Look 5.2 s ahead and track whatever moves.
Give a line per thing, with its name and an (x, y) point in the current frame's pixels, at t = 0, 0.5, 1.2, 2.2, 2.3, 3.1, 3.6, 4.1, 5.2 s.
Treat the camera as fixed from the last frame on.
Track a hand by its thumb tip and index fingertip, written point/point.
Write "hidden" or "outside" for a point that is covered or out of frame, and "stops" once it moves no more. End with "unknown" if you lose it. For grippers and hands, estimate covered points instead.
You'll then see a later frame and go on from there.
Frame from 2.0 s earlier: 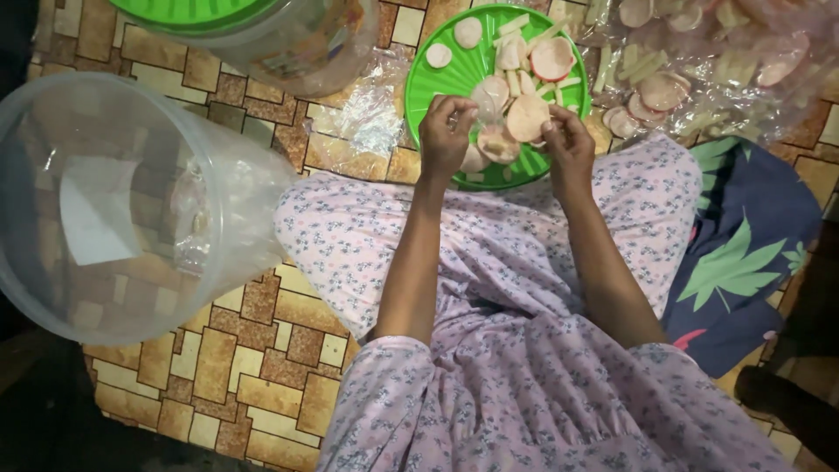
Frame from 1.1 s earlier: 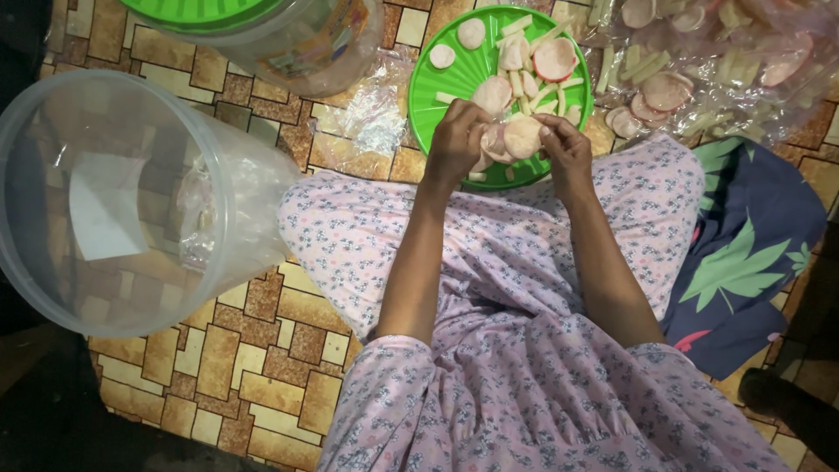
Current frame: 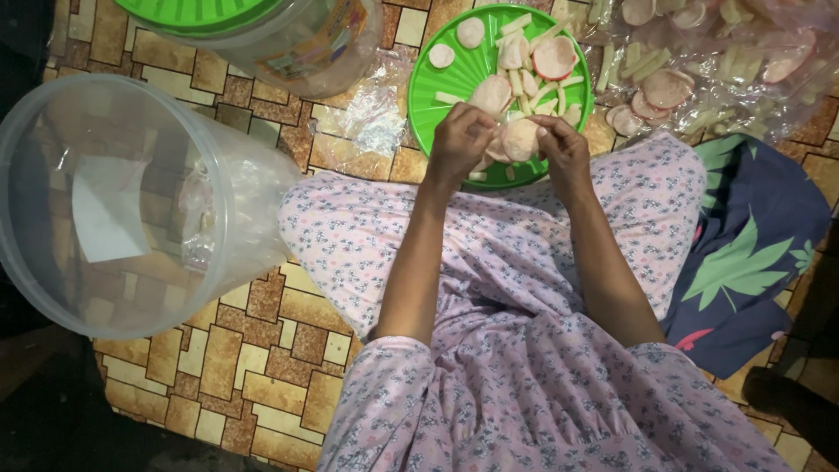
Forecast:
round pale pink cracker: (520, 139) (519, 142) (517, 153) (511, 120) (511, 124) (508, 130) (505, 146) (501, 157) (514, 142)
small clear plastic bag: (507, 139) (510, 141) (513, 156) (509, 161) (511, 162) (515, 164) (515, 169) (513, 174) (517, 168)
left hand: (498, 133)/(497, 126) (510, 141)/(505, 122) (520, 159)/(515, 137) (506, 132)/(495, 101) (508, 135)/(495, 103) (499, 131)/(496, 112) (503, 137)/(508, 121) (504, 149)/(511, 135) (503, 130)/(507, 124)
right hand: (538, 128)/(530, 115) (535, 131)/(529, 119) (521, 134)/(520, 124) (532, 135)/(533, 133) (534, 132)/(533, 133) (534, 133)/(530, 140) (527, 140)/(524, 150) (523, 144)/(520, 154) (522, 139)/(525, 123)

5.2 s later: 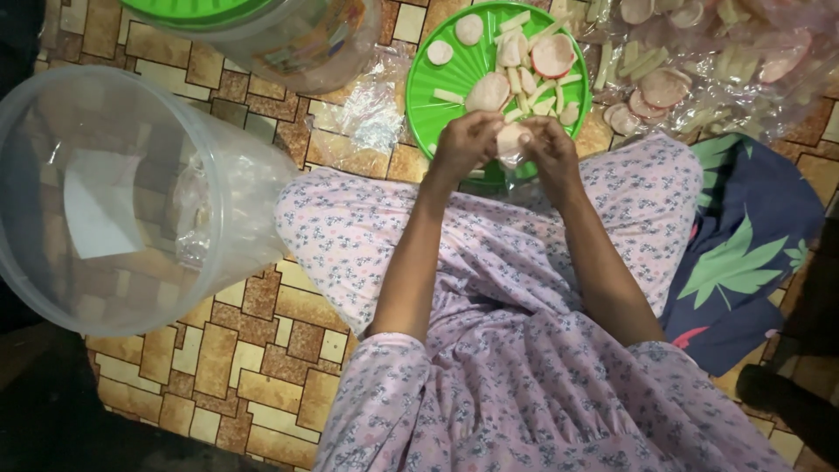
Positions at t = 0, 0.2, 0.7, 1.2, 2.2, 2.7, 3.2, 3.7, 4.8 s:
round pale pink cracker: (513, 139) (521, 133) (520, 137) (515, 136) (497, 147) (506, 148) (526, 122) (522, 120) (513, 129)
small clear plastic bag: (515, 165) (520, 162) (517, 162) (512, 160) (500, 153) (506, 149) (518, 127) (515, 127) (513, 133)
left hand: (501, 127)/(506, 120) (508, 142)/(508, 140) (509, 149)/(504, 147) (502, 143)/(491, 145) (492, 138)/(483, 138) (505, 133)/(501, 129) (510, 134)/(487, 107) (493, 141)/(497, 98) (507, 136)/(501, 120)
right hand: (520, 136)/(523, 121) (530, 128)/(533, 109) (525, 132)/(528, 112) (502, 152)/(512, 116) (503, 151)/(515, 140) (514, 139)/(521, 134) (549, 120)/(550, 119) (542, 126)/(545, 119) (533, 127)/(540, 123)

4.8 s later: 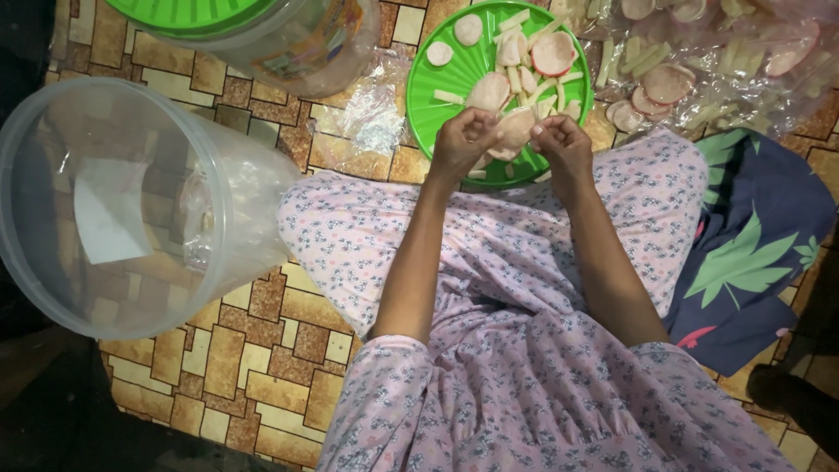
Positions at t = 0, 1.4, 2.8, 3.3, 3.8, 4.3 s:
left hand: (507, 136)/(500, 120) (493, 121)/(493, 117) (479, 111)/(482, 115) (486, 114)/(489, 120) (484, 117)/(481, 122) (478, 112)/(478, 121)

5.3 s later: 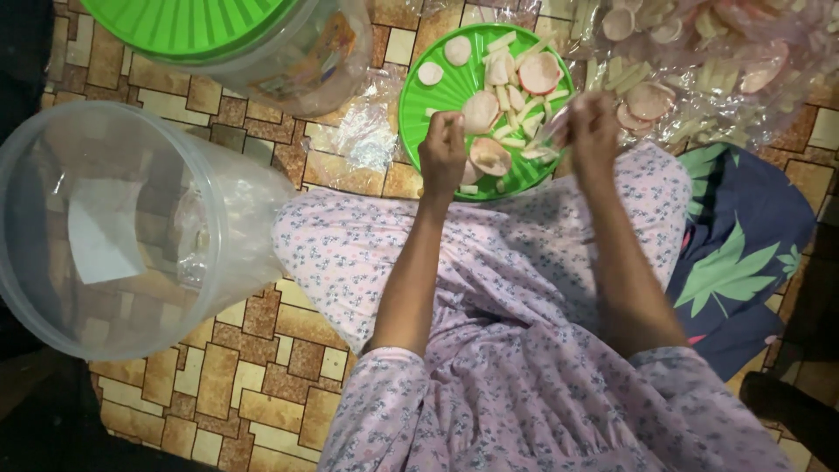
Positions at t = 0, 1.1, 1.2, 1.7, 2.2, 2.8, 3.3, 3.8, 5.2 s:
round pale pink cracker: (556, 128) (574, 33) stops
small clear plastic bag: (552, 134) (573, 31) stops
small clear plastic bag: hidden hidden hidden hidden hidden (377, 126) (381, 121) (485, 182) (484, 151)
left hand: (459, 121)/(461, 118) (475, 136)/(475, 131) (470, 132)/(473, 124) (450, 125)/(453, 119) (354, 127)/(363, 123) (362, 133)/(361, 120) (361, 111)/(356, 113) (482, 188)/(473, 162) (454, 141)/(446, 125)
right hand: (578, 96)/(576, 105) (583, 104)/(587, 93) (587, 105)/(588, 96) (579, 118)/(579, 108) (572, 116)/(570, 111) (572, 118)/(568, 112) (572, 120)/(569, 115) (496, 166)/(498, 149) (518, 150)/(520, 147)

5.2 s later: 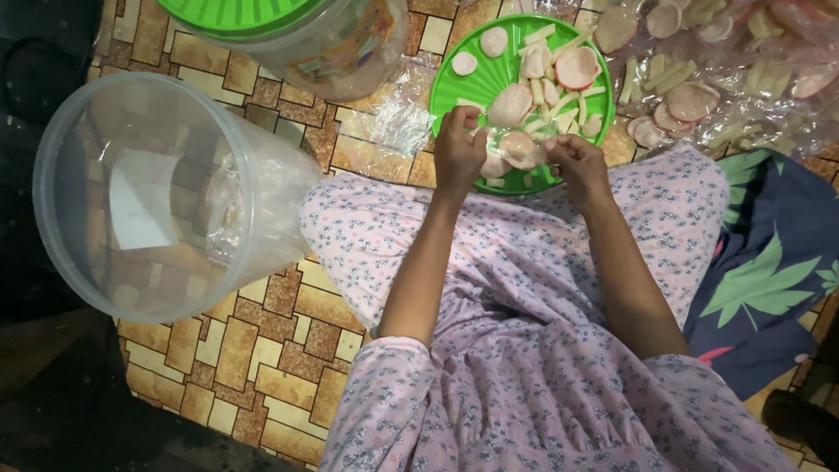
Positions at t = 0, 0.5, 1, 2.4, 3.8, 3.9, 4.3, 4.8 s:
small clear plastic bag: (513, 144) (528, 162) (528, 164) (527, 142) (533, 151) (533, 152) (526, 150) (501, 114)
left hand: (483, 132)/(477, 116) (541, 156)/(531, 155) (533, 159)/(532, 152) (509, 133)/(504, 107) (531, 160)/(526, 138) (528, 159)/(524, 141) (520, 150)/(515, 142) (492, 119)/(489, 117)
right hand: (548, 145)/(550, 142) (522, 158)/(527, 155) (519, 167)/(523, 161) (545, 151)/(545, 141) (534, 160)/(534, 147) (537, 159)/(535, 148) (537, 157)/(535, 147) (546, 115)/(543, 90)

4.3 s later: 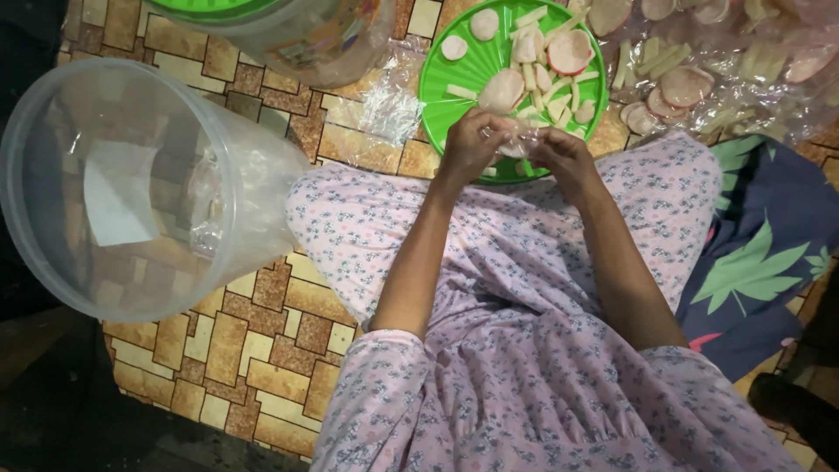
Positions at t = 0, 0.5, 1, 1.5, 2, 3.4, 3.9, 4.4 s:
small clear plastic bag: (519, 139) (493, 101) (497, 98) (497, 104) (505, 116) (508, 125) (502, 126) (515, 140)
pale yellow stick crackers: hidden hidden (530, 77) (563, 88) (546, 112) (540, 121) (530, 126) (518, 138)
left hand: (513, 139)/(508, 130) (483, 107)/(480, 105) (481, 106)/(480, 104) (490, 112)/(486, 104) (494, 117)/(492, 110) (516, 137)/(506, 125) (518, 136)/(500, 96) (523, 150)/(512, 96)
right hand: (530, 145)/(528, 135) (539, 102)/(536, 76) (529, 82)/(534, 74) (583, 102)/(587, 91) (569, 120)/(572, 109) (563, 127)/(563, 115) (550, 134)/(555, 119) (541, 141)/(544, 125)

